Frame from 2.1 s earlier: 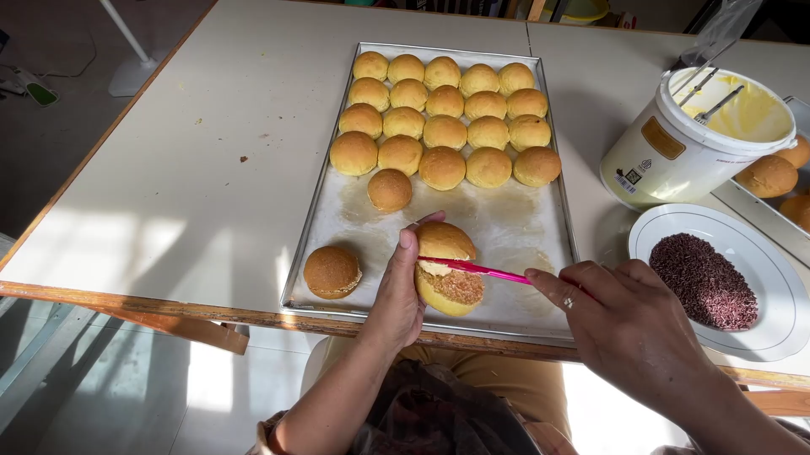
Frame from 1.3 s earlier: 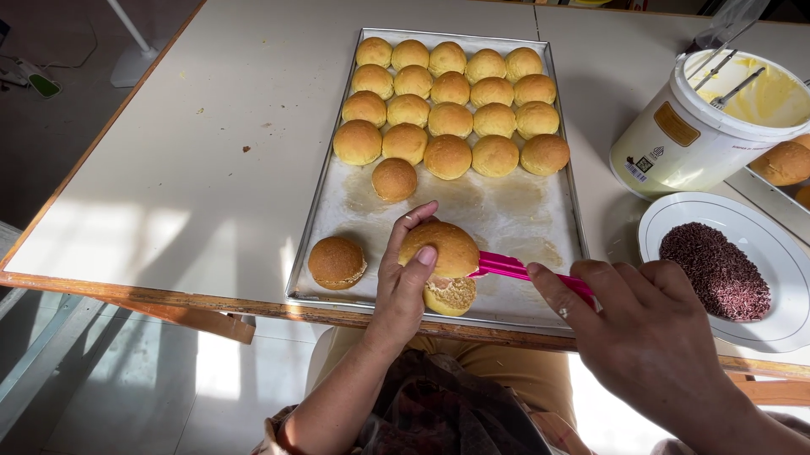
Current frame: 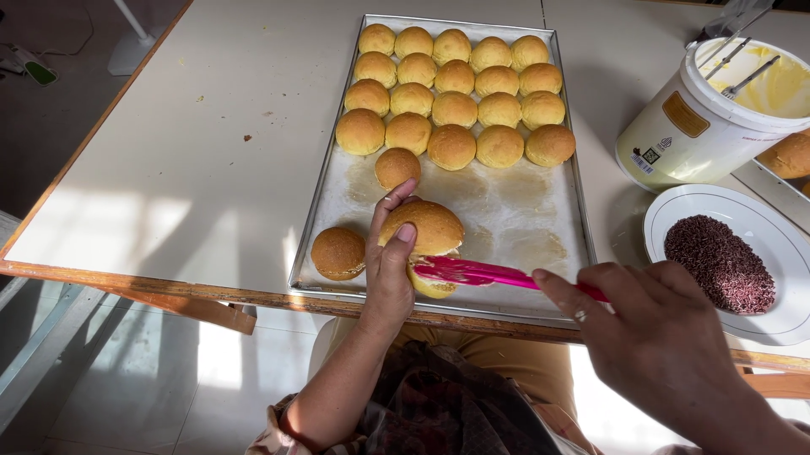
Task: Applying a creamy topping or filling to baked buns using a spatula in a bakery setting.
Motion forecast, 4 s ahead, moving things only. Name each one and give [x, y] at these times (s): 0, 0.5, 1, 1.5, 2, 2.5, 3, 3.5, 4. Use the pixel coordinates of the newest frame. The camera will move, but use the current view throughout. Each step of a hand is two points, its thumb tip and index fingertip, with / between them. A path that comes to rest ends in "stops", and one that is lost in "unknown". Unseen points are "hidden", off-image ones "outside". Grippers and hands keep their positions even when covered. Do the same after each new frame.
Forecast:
pink spatula: [500, 274] [530, 278] [526, 262] [585, 257] [633, 231] [608, 209] [642, 179] [624, 164] [640, 194]
golden bun: [424, 244] [418, 242] [433, 233] [444, 241] [451, 267] stops
golden bun: [397, 168] [397, 168] [397, 168] [397, 168] [397, 168] [432, 163] [556, 252] [550, 253] [529, 239]
left hand: [410, 229]/[412, 183] [402, 224]/[410, 184] [409, 218]/[409, 182] [444, 227]/[429, 202] [419, 212]/[411, 184] [451, 178]/[414, 141] [554, 236]/[520, 214] [528, 227]/[534, 238] [503, 222]/[488, 214]
right hand: [614, 291]/[543, 275] [632, 293]/[578, 287] [632, 289]/[568, 273] [683, 306]/[652, 279] [646, 298]/[641, 261] [578, 270]/[577, 262] [593, 227]/[594, 233] [586, 217]/[589, 223] [598, 247]/[590, 251]

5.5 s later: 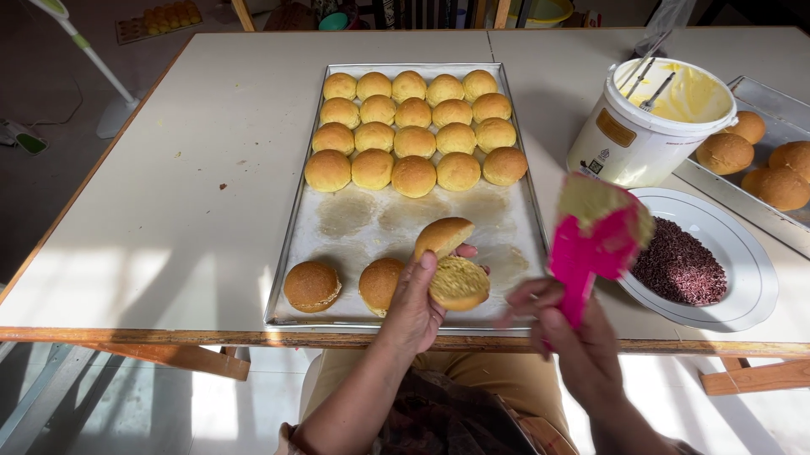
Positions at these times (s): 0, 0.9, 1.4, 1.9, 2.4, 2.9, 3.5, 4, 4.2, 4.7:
pink spatula: [589, 259] [482, 305] [480, 282] [484, 271] [488, 284] [475, 300] [497, 305] [514, 294] [497, 278] [491, 298]
golden bun: [452, 263] [437, 269] [429, 261] [426, 253] [422, 252] [418, 252] [418, 254] [414, 256] [426, 260] [428, 260]
left hand: [430, 255]/[456, 239] [418, 265]/[428, 227] [417, 262]/[403, 213] [421, 258]/[377, 208] [420, 257]/[370, 209] [408, 259]/[369, 207] [411, 261]/[368, 207] [405, 265]/[363, 208] [423, 272]/[375, 210] [422, 272]/[376, 209]
right hand: [550, 314]/[538, 315] [533, 350]/[525, 303] [522, 320]/[509, 272] [555, 315]/[509, 276] [571, 327]/[522, 289] [540, 347]/[506, 306] [568, 345]/[532, 309] [579, 330]/[547, 294] [558, 316]/[535, 285] [559, 339]/[528, 306]

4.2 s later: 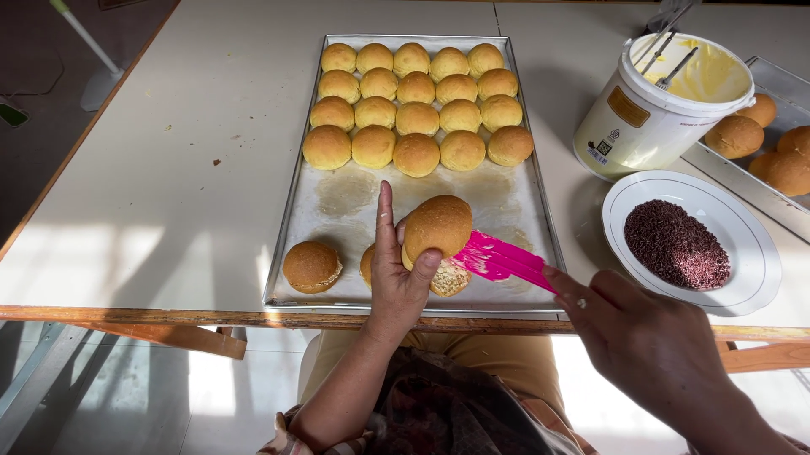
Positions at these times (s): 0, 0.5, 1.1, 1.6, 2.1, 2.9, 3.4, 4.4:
pink spatula: [509, 259] [503, 280] [521, 297] [527, 301] [549, 271] [614, 242] [606, 247] [797, 78]
golden bun: [438, 240] [439, 240] [434, 241] [433, 242] [337, 184] [331, 215] [332, 214] [312, 204]
left hand: [434, 252]/[382, 187] [433, 253]/[383, 186] [428, 255]/[373, 188] [428, 258]/[371, 189] [334, 178]/[317, 149] [345, 218]/[342, 181] [348, 229]/[340, 188] [402, 298]/[414, 244]
right hand: [572, 299]/[549, 267] [571, 323]/[541, 289] [592, 331]/[558, 320] [589, 335]/[557, 325] [599, 304]/[571, 291] [663, 289]/[640, 271] [654, 296]/[630, 279] outside

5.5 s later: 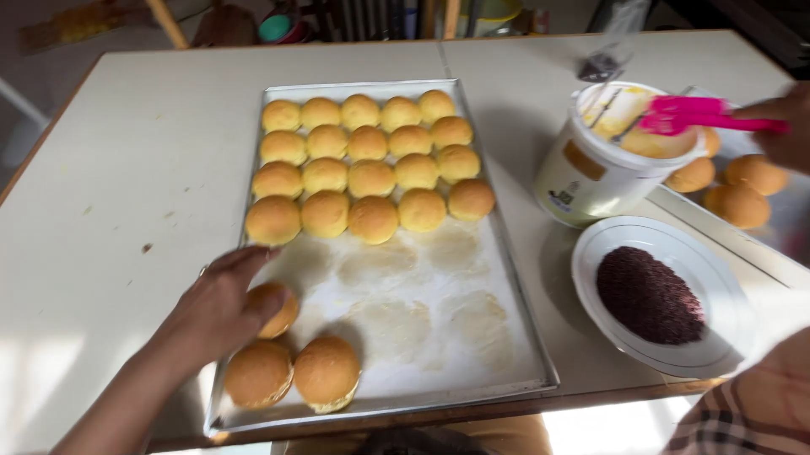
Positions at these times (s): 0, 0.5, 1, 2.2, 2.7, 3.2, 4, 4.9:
pink spatula: [702, 118] [678, 131] [659, 141] [675, 138] [675, 138] [675, 138] [660, 145] [764, 154]
golden bun: [273, 220] [270, 219] [270, 217] [370, 394] [399, 385] [452, 394] [444, 329] [425, 299]
large metal baking tray: [375, 236] [375, 236] [375, 236] [362, 237] [349, 231] stops
left hand: [281, 292]/[274, 247] [278, 247]/[251, 198] [284, 236]/[248, 199] [327, 400]/[373, 361] [378, 376]/[391, 323] [425, 372]/[456, 341] [419, 294]/[455, 272] [388, 277]/[423, 265]

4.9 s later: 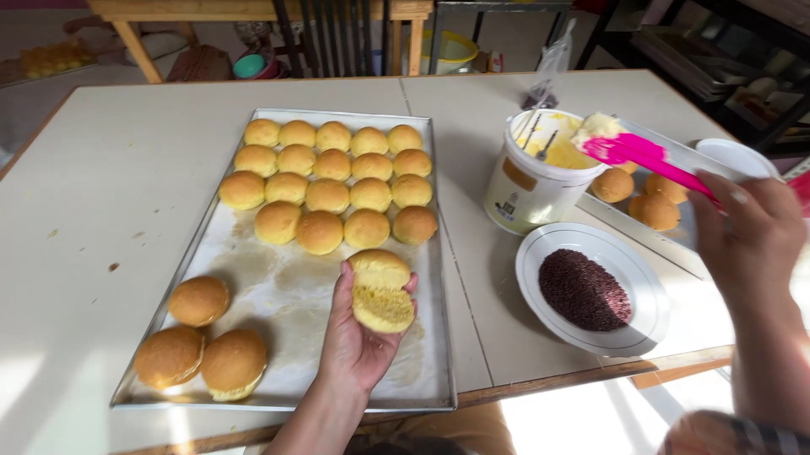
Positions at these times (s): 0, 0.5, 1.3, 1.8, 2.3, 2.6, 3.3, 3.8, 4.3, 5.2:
pink spatula: [645, 158] [494, 346] [439, 333] [436, 321] [423, 316] [424, 313] [435, 317] [483, 325] [455, 328] [435, 340]
golden bun: [381, 291] [378, 295] [372, 310] [378, 300] [380, 298] [379, 300] [377, 306] [372, 306] [369, 309] [366, 314]
left hand: [344, 265]/[379, 259] [340, 275]/[377, 262] [324, 296]/[355, 256] [327, 284]/[367, 267] [335, 283]/[365, 272] [342, 286]/[367, 275] [339, 292]/[359, 278] [335, 294]/[359, 275] [328, 294]/[352, 279] [321, 299]/[331, 266]
right hand: [696, 188]/[705, 173] [578, 369]/[564, 336] [506, 359]/[494, 331] [500, 354]/[497, 328] [487, 349]/[478, 323] [486, 350]/[481, 321] [503, 346]/[494, 319] [541, 364]/[537, 328] [516, 350]/[516, 334] [526, 359]/[499, 336]

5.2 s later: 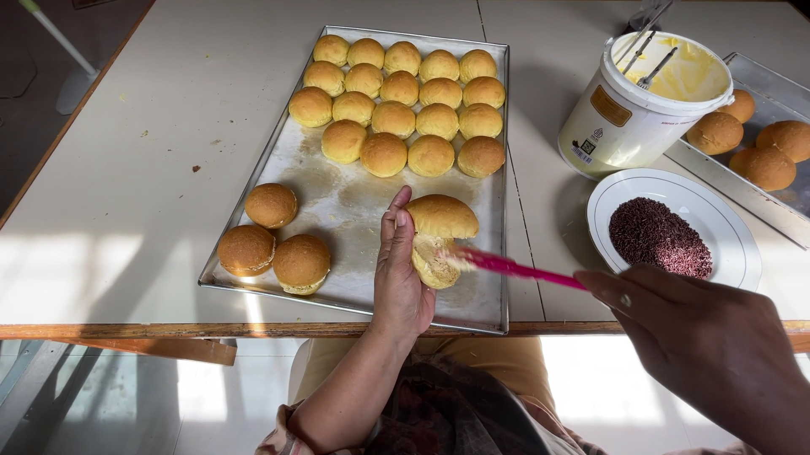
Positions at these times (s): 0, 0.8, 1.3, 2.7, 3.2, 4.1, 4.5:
pink spatula: [513, 268] [483, 259] [490, 274] [435, 220] [516, 197] [568, 207] [581, 189]
golden bun: [439, 238] [432, 238] [425, 232] [401, 275] [375, 259] [366, 278] [366, 278]
golden bun: [343, 140] [343, 140] [343, 140] [343, 140] [343, 140] [345, 133] [452, 241]
left hand: [398, 215]/[407, 187] [391, 212]/[396, 190] [384, 209]/[392, 192] [402, 238]/[389, 225] [402, 265]/[381, 230] [355, 157]/[334, 118] [432, 283]/[465, 216]
right hand: [613, 299]/[587, 271] [589, 279]/[536, 267] [576, 301]/[551, 275] [462, 271]/[454, 257] [525, 262]/[521, 248] [524, 271]/[521, 255] [517, 249]/[534, 252]

